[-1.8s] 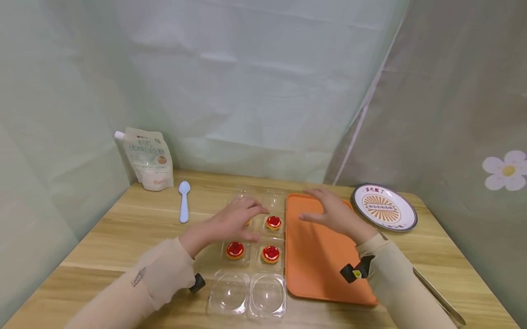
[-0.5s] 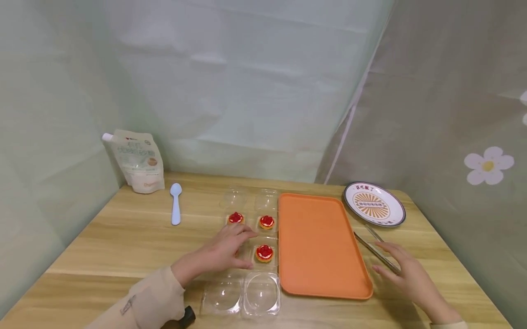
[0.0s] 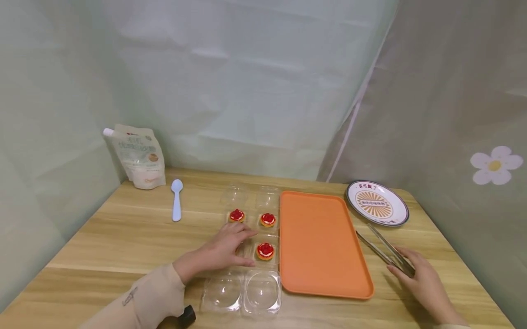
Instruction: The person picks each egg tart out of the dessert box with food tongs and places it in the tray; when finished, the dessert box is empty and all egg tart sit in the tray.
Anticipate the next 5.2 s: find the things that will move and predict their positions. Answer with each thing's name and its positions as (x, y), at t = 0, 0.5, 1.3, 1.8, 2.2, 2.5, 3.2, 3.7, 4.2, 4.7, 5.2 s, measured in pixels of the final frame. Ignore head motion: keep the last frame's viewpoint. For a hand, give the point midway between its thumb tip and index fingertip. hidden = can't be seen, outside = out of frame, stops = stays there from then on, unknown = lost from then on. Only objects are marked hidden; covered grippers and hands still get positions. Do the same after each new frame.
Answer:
metal food tongs: (390, 257) (395, 256) (394, 255) (393, 248) (385, 239) (371, 233) (318, 233) (306, 235) (302, 247) (297, 246) (292, 248)
right hand: (382, 257) (389, 263) (394, 266) (400, 262) (394, 253) (384, 245) (344, 246) (332, 247) (317, 252) (308, 251) (305, 252)

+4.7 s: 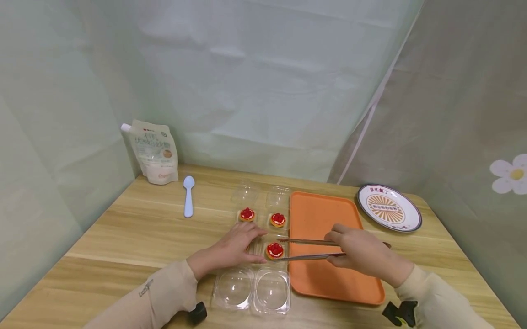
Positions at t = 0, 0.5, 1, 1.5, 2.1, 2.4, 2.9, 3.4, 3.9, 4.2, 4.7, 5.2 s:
metal food tongs: (328, 249) (324, 250) (324, 250) (330, 245) (344, 237) (355, 238) (368, 244) (378, 253) (378, 257) (382, 257) (366, 240) (340, 233)
red-topped egg tart: (275, 250) (275, 252) (276, 251) (278, 243) (290, 233) (301, 233) (314, 240) (324, 248) (326, 252) stops
left hand: (258, 248) (258, 248) (258, 249) (258, 248) (258, 248) (258, 248) (258, 248) (258, 248) (258, 248) (258, 247) (254, 242) (236, 240)
right hand: (318, 253) (315, 253) (314, 254) (318, 250) (334, 242) (343, 244) (355, 252) (365, 259) (366, 264) (369, 263) (361, 246) (335, 238)

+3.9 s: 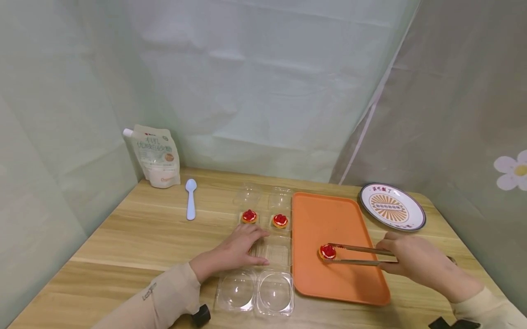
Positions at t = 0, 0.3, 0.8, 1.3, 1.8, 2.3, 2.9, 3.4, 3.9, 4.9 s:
metal food tongs: (381, 257) (385, 257) (369, 240) (342, 233) (319, 236) (300, 241) (289, 242) (287, 243) (291, 243) (317, 233)
red-topped egg tart: hidden hidden (242, 247) (242, 247) (242, 247) (242, 247) (242, 247) (242, 247) (243, 245) (264, 231)
left hand: (260, 249) (261, 249) (256, 243) (238, 242) (230, 244) stops
right hand: (369, 264) (372, 263) (363, 246) (337, 239) (310, 241) (290, 246) (281, 247) (279, 249) (280, 247) (309, 239)

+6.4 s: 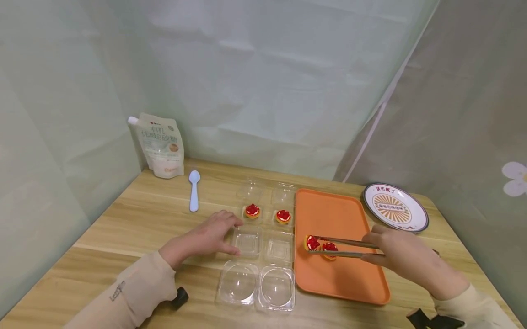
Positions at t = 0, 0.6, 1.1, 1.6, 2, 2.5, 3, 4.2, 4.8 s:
metal food tongs: (365, 249) (363, 253) (366, 256) (361, 248) (352, 230) (343, 218) (333, 217) (326, 216) (334, 215)
left hand: (233, 239) (232, 239) (233, 237) (241, 223) (258, 212) (269, 211) stops
right hand: (354, 257) (349, 261) (355, 263) (353, 252) (344, 236) (333, 223) (323, 220) (316, 221) (325, 220)

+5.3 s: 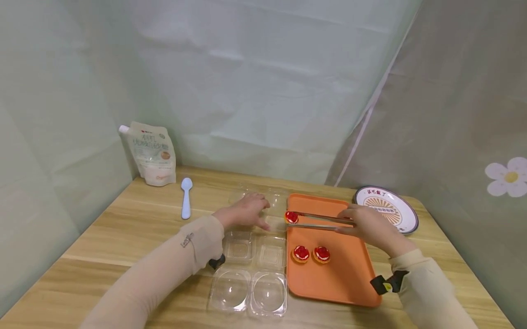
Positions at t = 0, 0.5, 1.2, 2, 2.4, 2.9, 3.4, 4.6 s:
metal food tongs: (338, 223) (350, 228) (364, 237) (367, 242) (368, 243) (361, 239) (344, 232) (293, 217)
red-topped egg tart: (291, 218) (303, 222) (316, 230) (319, 235) stops
left hand: (261, 219) (261, 219) (261, 219) (261, 219) (262, 218) (252, 208) (239, 208) (230, 213)
right hand: (328, 228) (341, 234) (354, 244) (357, 247) (357, 247) (352, 243) (337, 236) (284, 222)

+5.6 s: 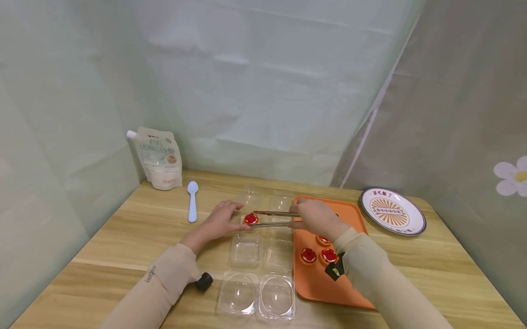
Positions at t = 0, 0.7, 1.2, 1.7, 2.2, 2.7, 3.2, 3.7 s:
metal food tongs: (292, 218) (293, 220) (296, 222) (305, 222) (322, 223) (340, 228) (348, 238) (347, 245)
red-topped egg tart: (251, 219) (252, 219) (254, 217) (262, 211) (277, 208) (294, 211) (304, 220) (305, 228)
right hand: (281, 224) (281, 225) (285, 226) (295, 225) (314, 227) (333, 232) (341, 243) (340, 248)

